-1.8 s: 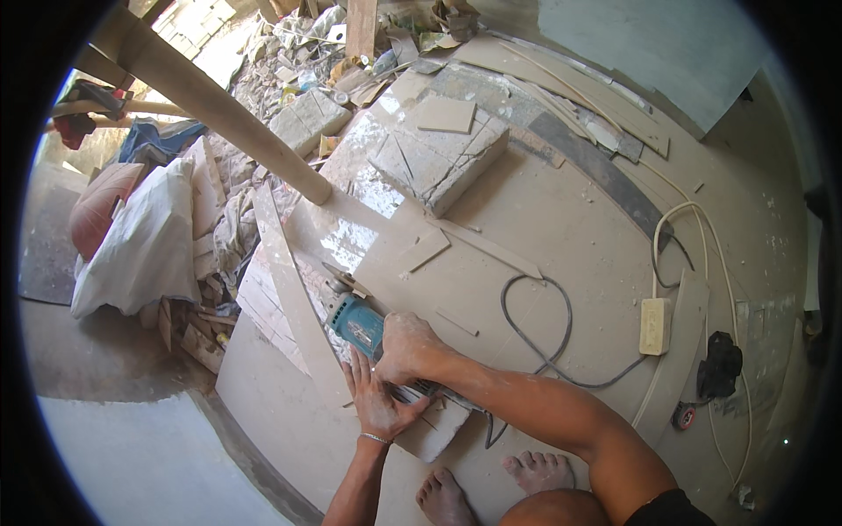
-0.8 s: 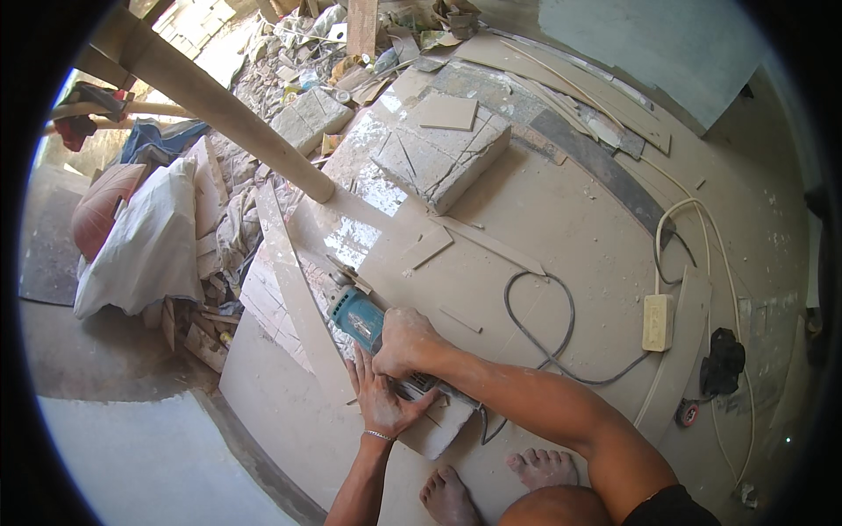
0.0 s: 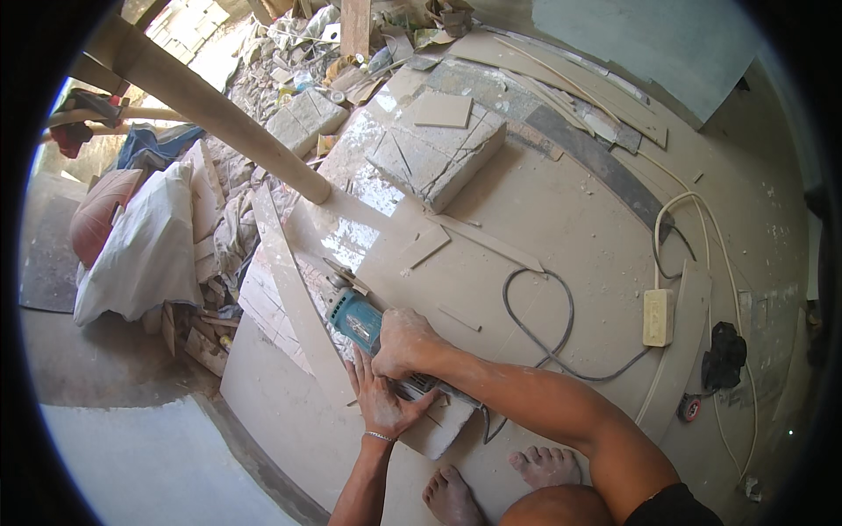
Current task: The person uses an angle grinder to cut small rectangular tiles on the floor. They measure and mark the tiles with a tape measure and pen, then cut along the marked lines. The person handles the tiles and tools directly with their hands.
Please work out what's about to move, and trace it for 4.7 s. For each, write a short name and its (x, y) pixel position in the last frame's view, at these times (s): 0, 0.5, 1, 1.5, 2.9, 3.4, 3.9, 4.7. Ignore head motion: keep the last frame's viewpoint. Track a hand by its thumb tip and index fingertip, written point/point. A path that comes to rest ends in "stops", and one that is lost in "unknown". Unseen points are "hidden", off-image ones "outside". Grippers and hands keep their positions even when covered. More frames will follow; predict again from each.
teal angle grinder: (366, 327) (370, 330) (368, 328) (371, 332) (370, 330) (380, 340) (465, 314) (513, 321)
rectangular beige tile: hidden hidden hidden hidden hidden hidden (402, 342) (377, 326)
left hand: (439, 390)/(388, 348) (435, 392)/(389, 348) (433, 389)/(391, 346) (429, 391)/(389, 346) (433, 392)/(388, 350) (426, 391)/(385, 350) (451, 382)/(414, 343) (377, 357)/(377, 350)
right hand: (386, 364)/(400, 343) (388, 369)/(405, 344) (386, 364)/(402, 346) (393, 371)/(406, 348) (388, 371)/(405, 347) (405, 374)/(416, 359) (471, 357)/(492, 322) (510, 375)/(530, 336)

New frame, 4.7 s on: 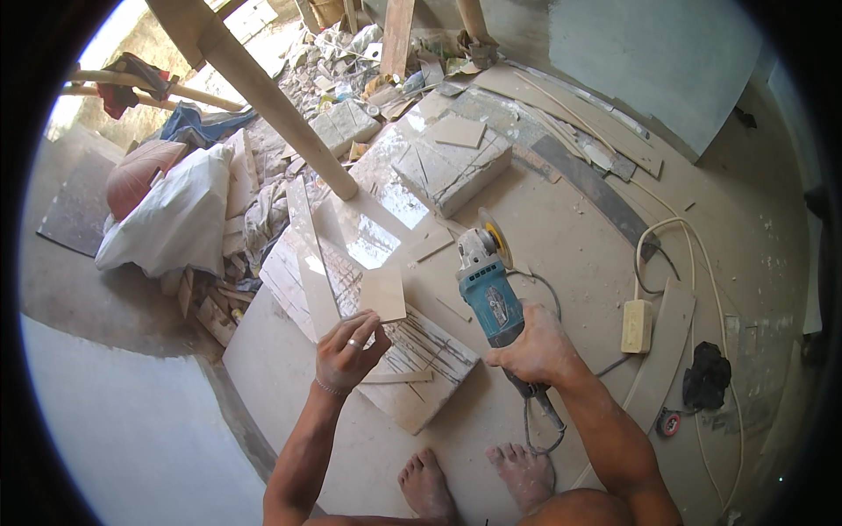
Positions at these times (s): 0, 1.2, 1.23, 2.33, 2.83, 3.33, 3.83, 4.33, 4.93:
teal angle grinder: (499, 310) (482, 341) (482, 335) (482, 340) (481, 337) (482, 338) (480, 346) (481, 349) (535, 299)
rectangular beige tile: (382, 295) (380, 350) (381, 346) (388, 314) (386, 312) stops
left hand: (378, 327)/(379, 317) (387, 387)/(386, 385) (390, 389)/(388, 386) (405, 359)/(398, 356) (407, 359)/(382, 333) (451, 384)/(432, 354) (483, 374)/(443, 340) (489, 373)/(465, 344) (456, 338)/(414, 318)
right hand: (491, 356)/(514, 327) (478, 387)/(497, 353) (479, 386)/(498, 353) (481, 386)/(501, 356) (480, 383)/(499, 353) (480, 381)/(491, 355) (483, 385)/(492, 361) (476, 388)/(493, 363) (532, 346)/(554, 306)

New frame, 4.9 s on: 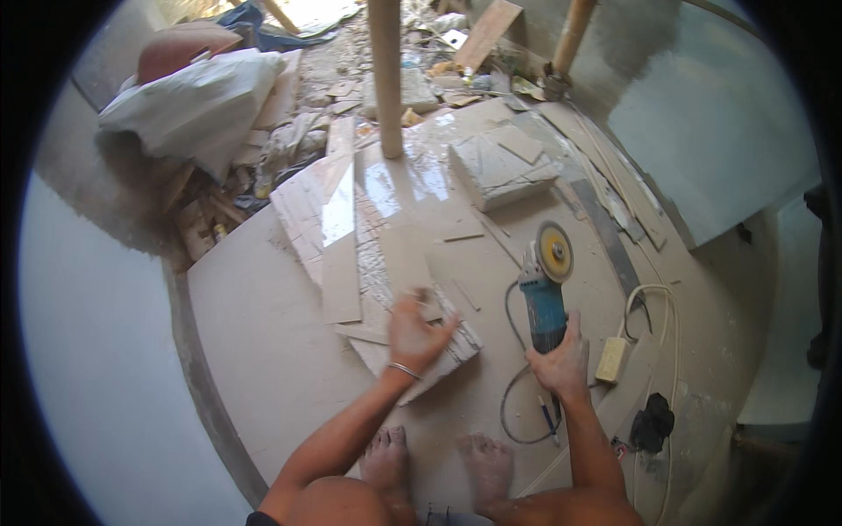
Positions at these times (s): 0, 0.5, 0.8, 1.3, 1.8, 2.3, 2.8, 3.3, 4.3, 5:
teal angle grinder: (546, 308) (573, 270) stops
rectangular beige tile: (409, 267) (407, 262) (401, 273) (390, 276) (383, 269) (442, 324) (460, 339) (455, 345) (451, 334) (434, 295)
left hand: (465, 322)/(426, 292) (431, 295)/(378, 275) (421, 293)/(390, 283) (378, 250)/(417, 257) (421, 295)/(398, 272) (434, 375)/(412, 308) (413, 363)/(389, 329) (399, 350)/(403, 344) (392, 341)/(401, 324) (349, 316)/(358, 281)
right hand: (532, 348)/(560, 319) (566, 307)/(594, 279) (567, 302)/(595, 275) (570, 297)/(595, 275) (569, 302)/(597, 285) (504, 327)/(513, 283) (522, 313)/(517, 312) (516, 328)/(509, 330) (513, 331)/(511, 328) (511, 277)/(496, 285)

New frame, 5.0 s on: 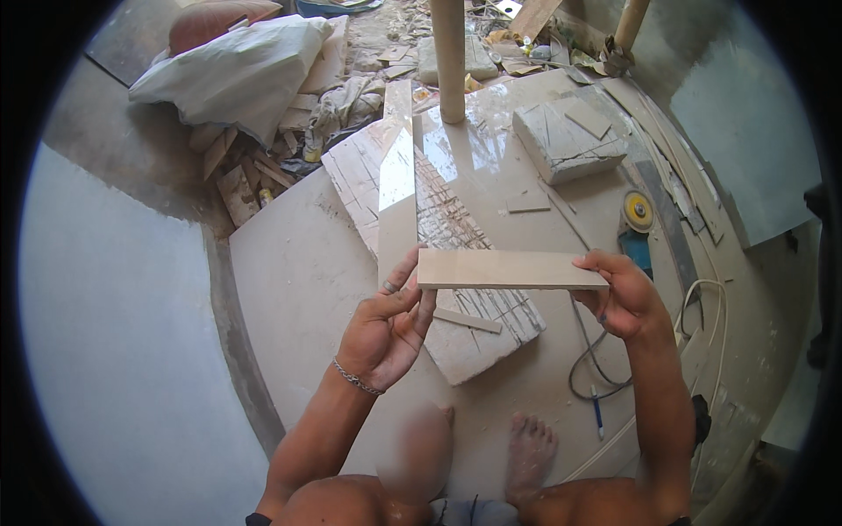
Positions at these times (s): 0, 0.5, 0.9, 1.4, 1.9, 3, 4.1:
rectangular beige tile: (510, 270) (512, 268) (499, 266) (482, 289) stops
thin tile offcut strip: (454, 317) (454, 317) (460, 319) (438, 337) (454, 311) (409, 375) (363, 403)
red and black tape measure: (655, 450) (655, 450) (655, 450) (655, 450) (655, 450) (655, 450) (550, 368)
left hand: (411, 288)/(421, 250) (411, 285)/(421, 252) (427, 331)/(433, 309) (419, 359)/(412, 356) (436, 342)/(443, 349) (404, 393)/(392, 390) (526, 362)/(523, 351)
right hand: (583, 257)/(566, 263) (582, 253)/(569, 257) (540, 254)/(540, 255) (526, 286)/(533, 287) (585, 336)/(586, 339) (525, 404)/(530, 396) (540, 397)/(538, 366)

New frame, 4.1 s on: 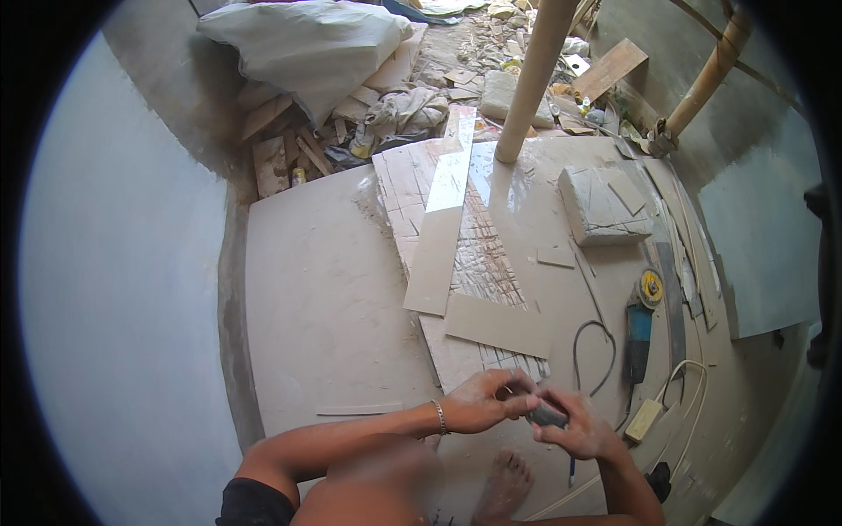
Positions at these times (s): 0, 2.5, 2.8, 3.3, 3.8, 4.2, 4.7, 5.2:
red and black tape measure: (546, 412) (609, 334) (609, 332) (608, 337) (587, 351) stops
blue pen with white end: (572, 468) (572, 468) (572, 468) (572, 468) (565, 462) (580, 407) (592, 361) (563, 360)
left hand: (531, 402)/(527, 392) (512, 352)/(512, 315) (522, 359)/(527, 313) (523, 364)/(530, 316) (525, 363)/(534, 317) (528, 365)/(536, 319) (522, 369)/(533, 320) (526, 359)/(537, 314)
right hand: (537, 436)/(538, 408) (599, 343)/(604, 336) (597, 341)/(602, 335) (595, 346)/(602, 334) (557, 477)/(568, 473) (586, 433)/(581, 435) (613, 418)/(577, 421) (556, 364)/(533, 363)

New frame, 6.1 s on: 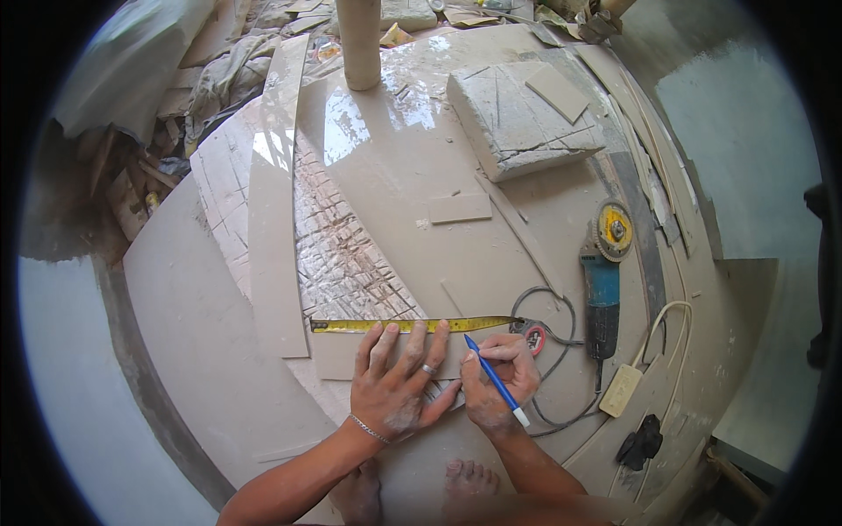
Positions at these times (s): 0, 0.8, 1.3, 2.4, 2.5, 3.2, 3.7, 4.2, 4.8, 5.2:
red and black tape measure: (530, 338) (530, 338) (530, 338) (562, 338) (563, 340) (559, 352) (558, 349) (560, 360) (514, 367) hidden
blue pen with white end: (496, 380) (492, 376) (491, 376) (572, 328) (573, 330) (578, 343) (580, 342) (581, 351) (564, 349) (517, 357)
left hand: (452, 381)/(446, 330) (449, 385)/(444, 331) (449, 384)/(443, 332) (444, 386)/(438, 341) (444, 388)/(438, 344) (435, 391)/(440, 357) stops
right hand: (469, 355)/(483, 352) (465, 352)/(481, 349) (464, 353)/(481, 349) (559, 358)/(561, 327) (562, 360)/(563, 329) (568, 371)/(551, 350) (570, 373)/(556, 344) (571, 382)/(559, 352) (539, 365)/(545, 337) (498, 354)/(503, 337)

